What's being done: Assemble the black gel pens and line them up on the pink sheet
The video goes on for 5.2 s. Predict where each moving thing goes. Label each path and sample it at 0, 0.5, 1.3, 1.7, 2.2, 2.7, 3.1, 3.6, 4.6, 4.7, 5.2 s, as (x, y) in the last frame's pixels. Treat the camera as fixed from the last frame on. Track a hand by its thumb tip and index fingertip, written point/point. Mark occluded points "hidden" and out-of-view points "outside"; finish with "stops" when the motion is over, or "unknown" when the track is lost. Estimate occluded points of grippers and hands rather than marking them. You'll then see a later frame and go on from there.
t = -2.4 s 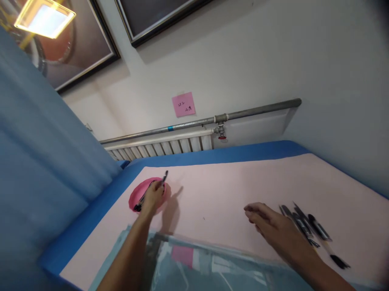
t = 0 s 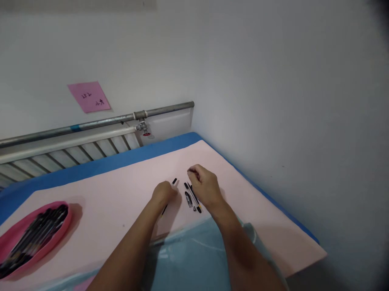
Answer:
gel pen barrel with black grip: (170, 192) (148, 189) (153, 210) (153, 210) (150, 209) (147, 206) (148, 206) (149, 207) (154, 212) stops
thin black ink refill: hidden (159, 201) (174, 178) (172, 180) (160, 188) (153, 193) (155, 193) (156, 194) hidden hidden hidden
small silver pen tip: (194, 209) (194, 209) (194, 209) (194, 209) (194, 209) (194, 209) hidden hidden (159, 199) stops
left hand: (174, 190)/(173, 192) (160, 187)/(157, 193) (155, 206)/(164, 204) (154, 207)/(164, 209) (152, 205)/(160, 211) (149, 203)/(157, 206) (149, 204)/(157, 209) (150, 205)/(158, 206) (155, 209)/(162, 217) stops
right hand: (192, 172)/(187, 174) (161, 206)/(159, 207) (172, 177)/(172, 181) (172, 179)/(172, 182) (159, 194)/(158, 197) (183, 179)/(181, 182) (196, 202)/(194, 205) (193, 209)/(188, 211) (159, 199)/(160, 197) (159, 200)/(160, 197) (156, 199)/(161, 199)

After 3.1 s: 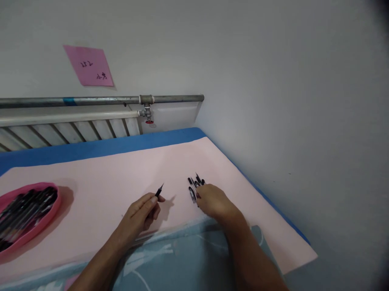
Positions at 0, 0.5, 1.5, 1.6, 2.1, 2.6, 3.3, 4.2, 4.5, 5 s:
gel pen barrel with black grip: (155, 198) (155, 200) (162, 205) (161, 205) (160, 206) stops
left hand: (157, 197)/(163, 202) (158, 198)/(164, 199) (164, 202)/(170, 211) (164, 202)/(170, 212) (164, 202)/(169, 212) (159, 200)/(167, 209) (161, 201)/(168, 211) stops
right hand: (202, 198)/(198, 201) (198, 205)/(191, 206) (170, 193)/(170, 191) (170, 194)/(170, 191) (167, 192)/(172, 193) (168, 193)/(161, 189) (167, 190)/(163, 189) (167, 193)/(164, 190) (167, 195)/(164, 192) (165, 193)/(166, 195)

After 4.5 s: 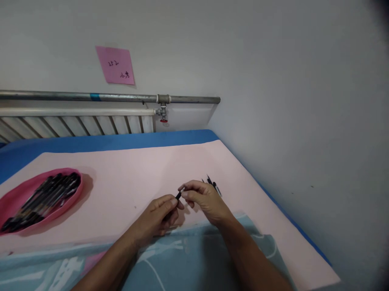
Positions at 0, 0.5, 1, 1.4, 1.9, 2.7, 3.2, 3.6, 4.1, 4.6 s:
gel pen barrel with black grip: (174, 202) (172, 201) (167, 196) (171, 200) (172, 200) (169, 199) (141, 186) (39, 191) hidden hidden
clear pen cap with black clip: hidden hidden (194, 194) (190, 191) (189, 180) (176, 194) (149, 176) hidden hidden hidden
left hand: (177, 198)/(183, 209) (177, 200)/(180, 209) (171, 197)/(171, 203) (175, 201)/(176, 207) (176, 200)/(176, 212) (175, 199)/(178, 199) (142, 186)/(147, 183) (43, 182)/(49, 179) (167, 188)/(167, 183) (186, 199)/(187, 197)
right hand: (183, 193)/(180, 190) (181, 190)/(182, 192) (202, 178)/(199, 181) (194, 194)/(191, 192) (190, 179)/(191, 174) (179, 187)/(180, 191) (186, 178)/(184, 174) (187, 182)/(185, 177) (223, 174)/(218, 174) (214, 201)/(207, 197)

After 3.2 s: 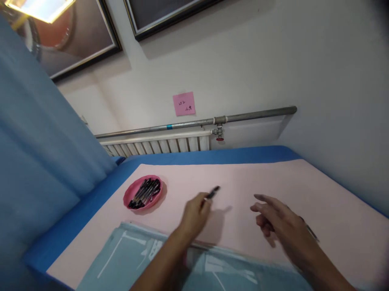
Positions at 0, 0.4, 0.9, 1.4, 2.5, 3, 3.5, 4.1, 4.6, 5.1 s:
gel pen barrel with black grip: (206, 199) (145, 188) hidden hidden hidden hidden hidden hidden hidden hidden
gel pen barrel with black grip: (286, 235) (286, 235) (286, 235) (280, 220) (242, 230) (256, 225) (257, 227) (257, 226) (252, 222) (253, 222)
thin black ink refill: hidden hidden hidden hidden (279, 226) (296, 201) (295, 200) (295, 201) (265, 205) (265, 208)
left hand: (208, 200)/(211, 198) (147, 183)/(148, 181) (233, 207)/(232, 202) (256, 227)/(257, 226) (257, 217)/(255, 225) (264, 221)/(270, 229) (266, 223)/(272, 233) (267, 222)/(273, 234) (259, 217)/(266, 227) (261, 217)/(267, 227)
right hand: (256, 201)/(252, 197) (258, 205)/(254, 200) (315, 208)/(305, 207) (304, 244)/(290, 236) (295, 240)/(283, 232) (287, 205)/(288, 207) (284, 204)/(286, 208) (286, 205)/(286, 208) (307, 210)/(304, 215) (302, 236)/(300, 240)

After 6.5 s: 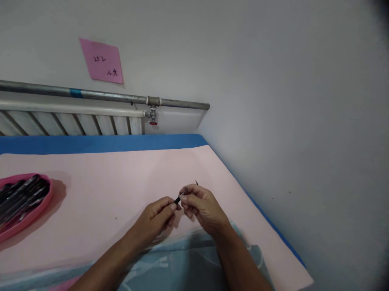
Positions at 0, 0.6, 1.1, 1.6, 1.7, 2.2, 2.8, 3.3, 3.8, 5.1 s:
gel pen barrel with black grip: (173, 205) (173, 205) (172, 205) (172, 206) (172, 205) (170, 204) (165, 207) (155, 211) (158, 211) (156, 215)
small silver pen tip: (182, 195) (182, 195) (181, 195) (181, 196) (181, 193) (179, 194) (174, 200) (166, 200) (167, 201) hidden
clear pen cap with black clip: hidden hidden hidden hidden hidden hidden hidden (193, 190) (187, 189) (168, 206)
left hand: (176, 204)/(178, 212) (176, 204)/(179, 212) (176, 203)/(179, 211) (176, 203)/(178, 211) (177, 202)/(179, 211) (175, 203)/(178, 211) (168, 208)/(172, 212) (159, 211)/(165, 207) (160, 212)/(166, 210) (161, 212)/(165, 215)
right hand: (182, 196)/(182, 194) (181, 192)/(178, 191) (181, 193)/(179, 193) (181, 192)/(178, 194) (181, 193)/(177, 193) (180, 194)/(177, 195) (181, 191)/(177, 192) (194, 192)/(192, 193) (188, 193)/(185, 186) (161, 202)/(164, 205)

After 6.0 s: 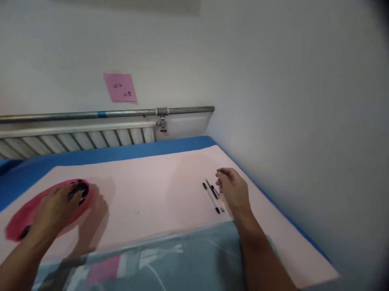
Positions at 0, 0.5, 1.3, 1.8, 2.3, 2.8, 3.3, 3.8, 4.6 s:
gel pen barrel with black grip: (211, 198) (211, 198) (174, 211) (180, 208) (171, 204) (159, 189) (175, 199) (174, 200) (172, 198)
thin black ink refill: (212, 190) (212, 190) (170, 198) (178, 196) (177, 194) (179, 190) (200, 176) (190, 183) (179, 188)
clear pen cap with black clip: (215, 192) (215, 192) (174, 203) (185, 199) (184, 198) (183, 196) stops
left hand: (91, 187)/(91, 189) (177, 201)/(179, 197) (168, 203)/(168, 205) (179, 203)/(171, 204) (173, 201)/(168, 201) (163, 193)/(166, 192) (175, 198)/(182, 200) (174, 198)/(179, 202) (172, 196)/(177, 201)
right hand: (217, 173)/(214, 173) (216, 191)/(217, 191) (172, 205)/(172, 206) (187, 203)/(187, 201) (184, 200)/(182, 199) (185, 202)/(182, 198) (191, 182)/(193, 183) (184, 190)/(184, 187) (220, 200)/(216, 201)

